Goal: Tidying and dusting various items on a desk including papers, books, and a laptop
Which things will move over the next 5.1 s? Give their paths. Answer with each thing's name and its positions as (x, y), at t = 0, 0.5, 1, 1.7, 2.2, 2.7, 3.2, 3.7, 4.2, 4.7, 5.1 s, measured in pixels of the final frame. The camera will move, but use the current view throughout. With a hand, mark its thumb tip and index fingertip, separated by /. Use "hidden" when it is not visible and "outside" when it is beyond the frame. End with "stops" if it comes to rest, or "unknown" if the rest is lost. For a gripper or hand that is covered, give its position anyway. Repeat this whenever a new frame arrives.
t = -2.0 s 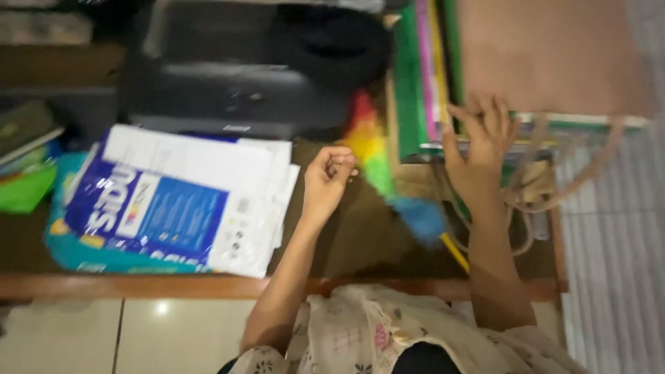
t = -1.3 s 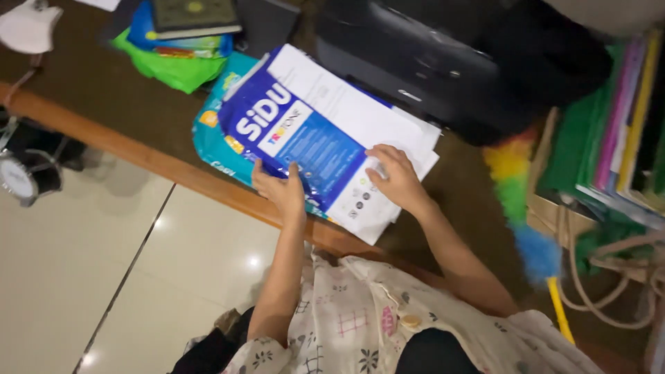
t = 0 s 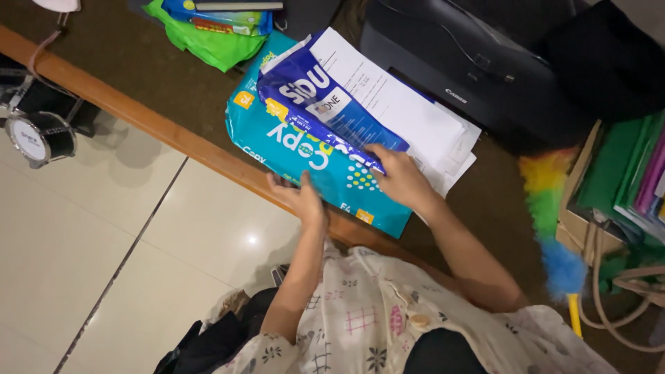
teal copy paper pack: (306, 166) (309, 158) (307, 152) (396, 151) outside outside outside outside outside outside outside
blue and white SiDU paper pack with loose sheets: (359, 114) (364, 112) (367, 109) (359, 128) stops
left hand: (309, 173)/(269, 175) (343, 165)/(330, 160) (338, 168)/(320, 151) (406, 174)/(377, 145) (639, 180)/(610, 133) outside outside outside outside outside outside
right hand: (371, 171)/(361, 148) (379, 164)/(370, 144) (379, 162)/(370, 142) (435, 182)/(420, 161) outside outside outside outside outside outside outside

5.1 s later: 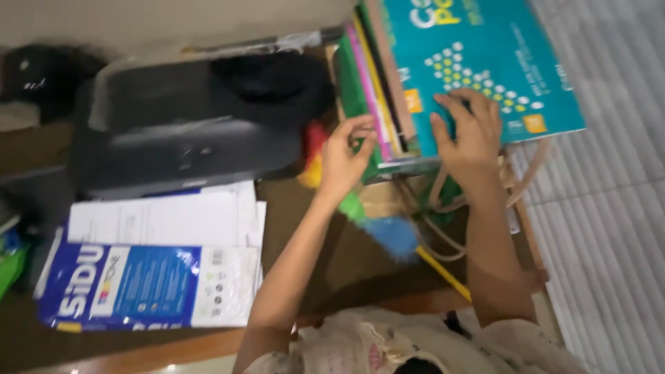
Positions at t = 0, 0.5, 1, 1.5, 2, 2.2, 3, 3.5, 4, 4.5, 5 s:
teal copy paper pack: (478, 62) (444, 182) stops
blue and white SiDU paper pack with loose sheets: (156, 265) (156, 265) (177, 259) (177, 261) (180, 257) (180, 258) (192, 261) (192, 260) (190, 261) (189, 271) (178, 265)
left hand: (376, 136)/(374, 118) (197, 251)/(191, 243) (141, 310)/(105, 332) (149, 302)/(111, 333) (149, 301)/(122, 328) (152, 301)/(124, 329) (158, 302)/(123, 328) (154, 304)/(122, 327) (146, 310)/(119, 328) (127, 318)/(124, 329) (142, 312)/(122, 328)
right hand: (434, 116)/(438, 98) (276, 204)/(271, 192) (207, 250)/(201, 221) (200, 257)/(198, 205) (200, 244)/(198, 206) (196, 232)/(199, 212) (209, 225)/(224, 204) (204, 225)/(206, 211) (197, 237)/(192, 215) (188, 234)/(198, 222) (187, 242)/(191, 221)

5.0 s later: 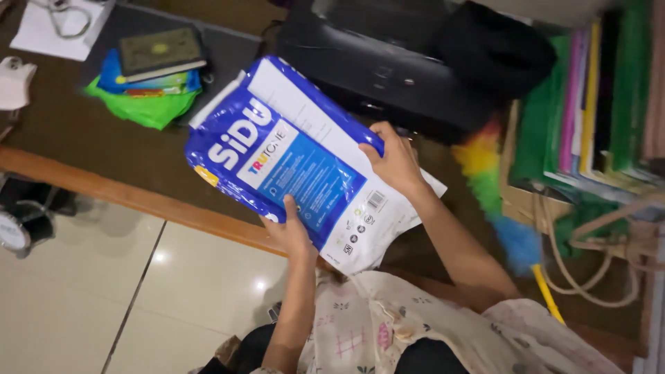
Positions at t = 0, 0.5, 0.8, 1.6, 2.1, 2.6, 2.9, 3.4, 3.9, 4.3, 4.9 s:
blue and white SiDU paper pack with loose sheets: (306, 166) (537, 109) (613, 110) outside outside outside outside outside stops
black cap: (497, 47) (497, 47) (497, 47) (497, 47) (497, 47) (497, 47) (497, 47) (497, 47) (497, 47) (482, 60) (397, 29)
left hand: (297, 186)/(264, 192) (529, 119)/(485, 68) (616, 93)/(561, 42) outside outside outside outside (553, 175)/(569, 140) (429, 152)/(429, 127) (414, 127)/(415, 106) (419, 119)/(418, 100)
right hand: (362, 146)/(369, 131) (651, 133)/outside outside outside outside outside outside (567, 168)/(573, 149) (431, 157)/(437, 133) (486, 109)/(536, 70) (419, 89)/(439, 47)

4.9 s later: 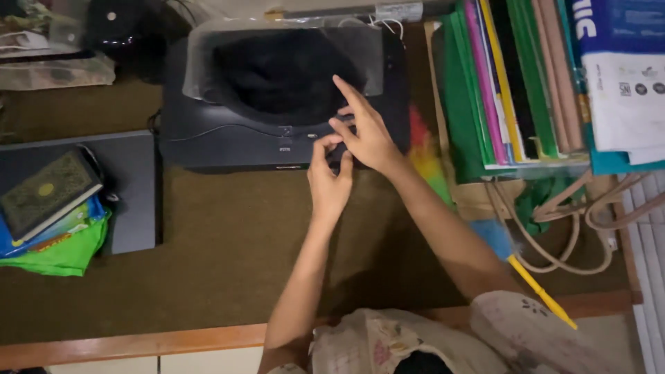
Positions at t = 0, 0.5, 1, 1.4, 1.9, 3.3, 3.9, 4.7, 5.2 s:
tangled white cable with plug: (384, 25) (384, 25) (384, 25) (384, 25) (384, 25) (439, 18) (243, 169) (188, 209) (188, 209)
left hand: (347, 152)/(339, 134) (404, 179)/(402, 163) (439, 154)/(438, 133) (430, 96)/(427, 79) (413, 64)/(410, 48) (382, 83)/(351, 68) (254, 195)/(230, 185) (170, 242)/(114, 239) (305, 189)/(292, 169)
right hand: (335, 120)/(336, 76) (438, 190)/(439, 171) (436, 174)/(440, 160) (422, 115)/(422, 96) (397, 89)/(399, 33) (472, 51)/(481, 26) (285, 175)/(275, 158) (214, 222)/(197, 204) (359, 181)/(353, 171)

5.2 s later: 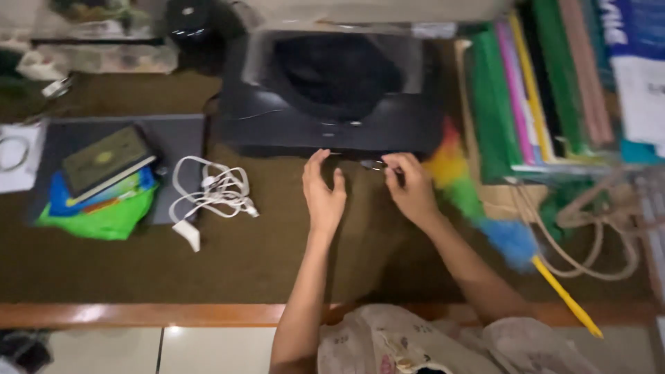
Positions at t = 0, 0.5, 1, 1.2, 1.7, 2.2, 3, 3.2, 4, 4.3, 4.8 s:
rainbow duster with yellow handle: (473, 208) (471, 208) (477, 223) (515, 258) (638, 361) (479, 315) (460, 177) (462, 128) (456, 107) (455, 114) (449, 153)
black Canon printer: (330, 99) (330, 99) (330, 99) (330, 99) (330, 99) (330, 99) (330, 99) (330, 99) (330, 96) (325, 96) (316, 94)
left hand: (337, 172)/(327, 151) (454, 198)/(453, 179) (515, 228)/(524, 214) (521, 235)/(534, 222) (511, 274)/(525, 267) (536, 283)/(551, 277) (465, 219)/(467, 205) (448, 217)/(449, 203) (448, 148)/(449, 134) (442, 148)/(443, 135) (431, 156)/(440, 143)
right hand: (388, 169)/(384, 159) (503, 257)/(514, 237) (510, 276)/(513, 265) (561, 329)/(568, 317) outside outside (485, 236)/(482, 226) (465, 197)/(475, 169) (456, 175)/(452, 151) (460, 180)/(460, 153) (473, 218)/(469, 196)

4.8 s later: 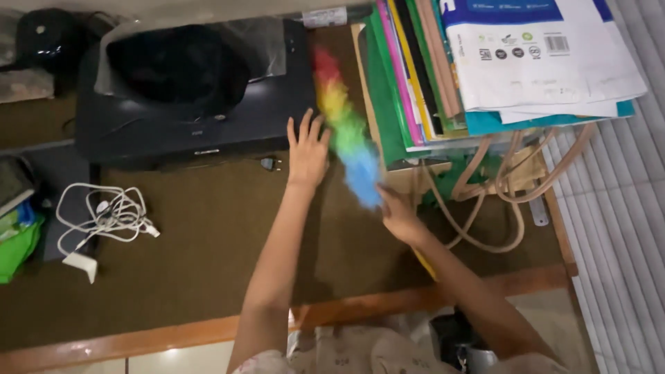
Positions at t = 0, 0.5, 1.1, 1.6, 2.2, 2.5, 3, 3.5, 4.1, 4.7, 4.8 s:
black cap: (177, 71) (177, 71) (177, 71) (177, 71) (177, 71) (177, 71) (188, 62) (140, 69) (149, 97) hidden hidden
rainbow duster with yellow handle: (350, 140) (360, 187) (364, 212) (320, 232) (325, 134) (328, 116) (324, 106) (366, 114) (331, 253) (299, 249) (303, 231)
left hand: (325, 147)/(329, 133) (305, 190)/(307, 180) (286, 204)/(289, 197) (267, 207)/(265, 201) (213, 175)/(210, 166) (209, 153)/(202, 140) (216, 101)/(211, 94) (185, 112)/(183, 102) (268, 164)/(270, 158) (221, 234)/(218, 227) (215, 244)/(211, 239)
right hand: (381, 203)/(374, 181) (408, 256)/(396, 240) (410, 285)/(400, 269) (388, 280)/(371, 266) (385, 210)/(374, 186) (369, 194)/(360, 174) (355, 188)/(352, 164) (379, 173)/(382, 160) (413, 297)/(398, 277) (379, 279)/(367, 266) (382, 258)/(371, 244)

